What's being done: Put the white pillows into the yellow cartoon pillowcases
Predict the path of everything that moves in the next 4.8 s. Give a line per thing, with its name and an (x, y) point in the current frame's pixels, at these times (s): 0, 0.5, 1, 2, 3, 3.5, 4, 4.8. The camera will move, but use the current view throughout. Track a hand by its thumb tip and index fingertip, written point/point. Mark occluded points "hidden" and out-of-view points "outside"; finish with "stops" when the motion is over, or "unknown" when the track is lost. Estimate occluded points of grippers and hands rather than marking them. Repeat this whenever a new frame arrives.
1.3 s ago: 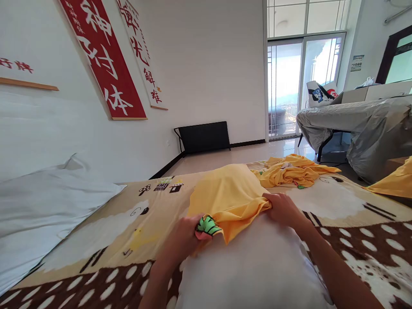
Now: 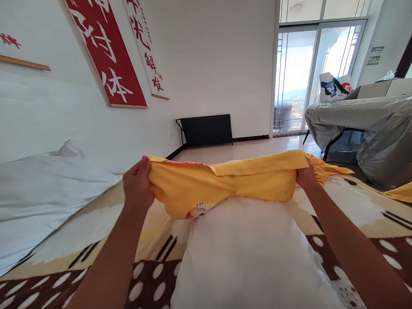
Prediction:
white pillow: (245, 253) (245, 253) (252, 258) (239, 228) (237, 218) (236, 231) (233, 236) (236, 244)
right hand: (291, 155)/(287, 156) (272, 191)/(277, 195) (303, 248)/(291, 219) (309, 199)/(300, 200) (245, 240)/(255, 252) outside/(214, 305) outside (256, 273)/(234, 252)

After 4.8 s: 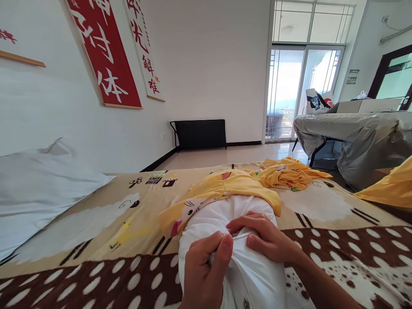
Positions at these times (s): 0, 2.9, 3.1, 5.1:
white pillow: (230, 219) (235, 223) (242, 222) (263, 235)
right hand: (245, 239)/(228, 231) (230, 288)/(239, 295) (227, 283)/(232, 295) unknown

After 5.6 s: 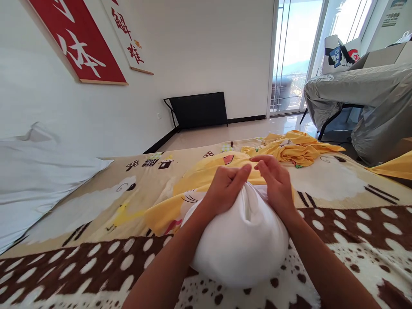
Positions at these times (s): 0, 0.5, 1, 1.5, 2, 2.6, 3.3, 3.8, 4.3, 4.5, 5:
white pillow: (238, 236) (234, 225) (228, 230) (228, 227) (225, 226) (229, 227) (233, 232) (236, 220) (237, 225) (241, 220) (251, 203)
yellow cartoon pillowcase: (212, 172) (212, 172) (212, 172) (213, 172) (212, 171) (216, 170) (229, 171) (226, 170) (226, 175) (220, 179) (216, 165)
left hand: (248, 164)/(232, 188) (251, 161)/(246, 184) (240, 164)/(239, 180) (208, 195)/(206, 197) (216, 199)/(221, 191) (217, 196)/(216, 194) (220, 176)/(224, 177) (203, 184)/(206, 180) (185, 207)/(189, 208) (199, 209)/(201, 212) (211, 208)/(214, 195)
right hand: (261, 162)/(251, 164) (236, 210)/(237, 182) (232, 204)/(232, 184) (228, 213)/(221, 191) (229, 230)/(216, 204) (232, 232)/(221, 209) (230, 225)/(225, 218) (241, 186)/(234, 182) (223, 209)/(219, 204) (214, 216)/(212, 220) (270, 162)/(265, 156)

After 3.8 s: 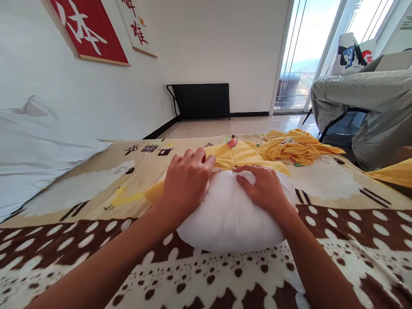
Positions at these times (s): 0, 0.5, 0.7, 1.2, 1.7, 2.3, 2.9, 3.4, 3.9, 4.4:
white pillow: (233, 209) (234, 213) (239, 209) (250, 193) (276, 193) (278, 197) (305, 187) (318, 186) (323, 168) (306, 151)
yellow cartoon pillowcase: (229, 158) (228, 164) (223, 165) (221, 151) (220, 154) (219, 156) (240, 146) (257, 138) (261, 128) (236, 126)
left hand: (204, 171)/(207, 168) (185, 191)/(188, 192) (200, 193)/(201, 197) (211, 194)/(215, 182) (223, 190)/(221, 175) (220, 183)/(221, 182) (241, 194)/(251, 181) (239, 167)/(248, 165) (250, 166)/(254, 180) (225, 170)/(226, 176)
right hand: (241, 177)/(235, 172) (222, 196)/(218, 192) (213, 203)/(210, 206) (273, 156)/(268, 150) (246, 207)/(240, 190) (232, 205)/(227, 181) (262, 168)/(261, 164) (283, 178)/(288, 163) (258, 178)/(250, 163) (258, 183)/(235, 172)

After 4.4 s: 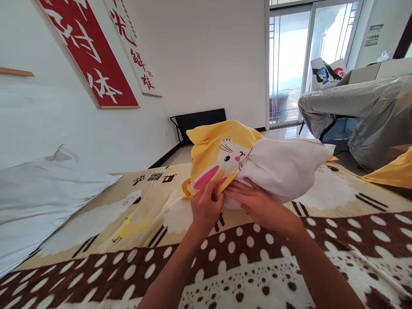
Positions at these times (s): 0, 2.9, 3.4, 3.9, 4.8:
white pillow: (280, 167) (225, 222) (235, 234) stops
yellow cartoon pillowcase: (220, 154) hidden (283, 158) (260, 158) (275, 163)
right hand: (246, 200)/(224, 193) (171, 231)/(187, 236) (186, 267)/(198, 273) (175, 296)/(193, 292) (185, 270)/(184, 271)

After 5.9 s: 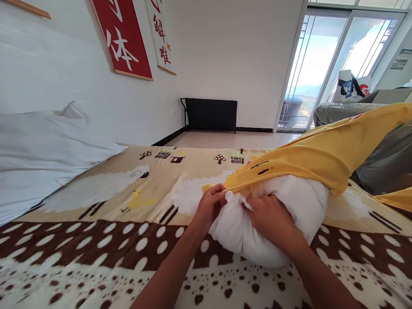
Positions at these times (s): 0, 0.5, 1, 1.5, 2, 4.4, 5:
white pillow: (280, 210) (287, 203) (287, 199) (277, 197) (281, 199) hidden (306, 210)
yellow cartoon pillowcase: (315, 154) (326, 152) (321, 150) (308, 153) (308, 155) (315, 164) (299, 165)
left hand: (229, 193)/(223, 196) (221, 200)/(220, 202) (219, 205)/(224, 209) (221, 196)/(223, 192) (220, 200)/(222, 197) (288, 206)/(287, 222) (276, 214)/(271, 222)
right hand: (254, 206)/(253, 213) (247, 204)/(246, 201) (251, 206)/(251, 189) (264, 184)/(264, 183) (235, 230)/(227, 224) unknown

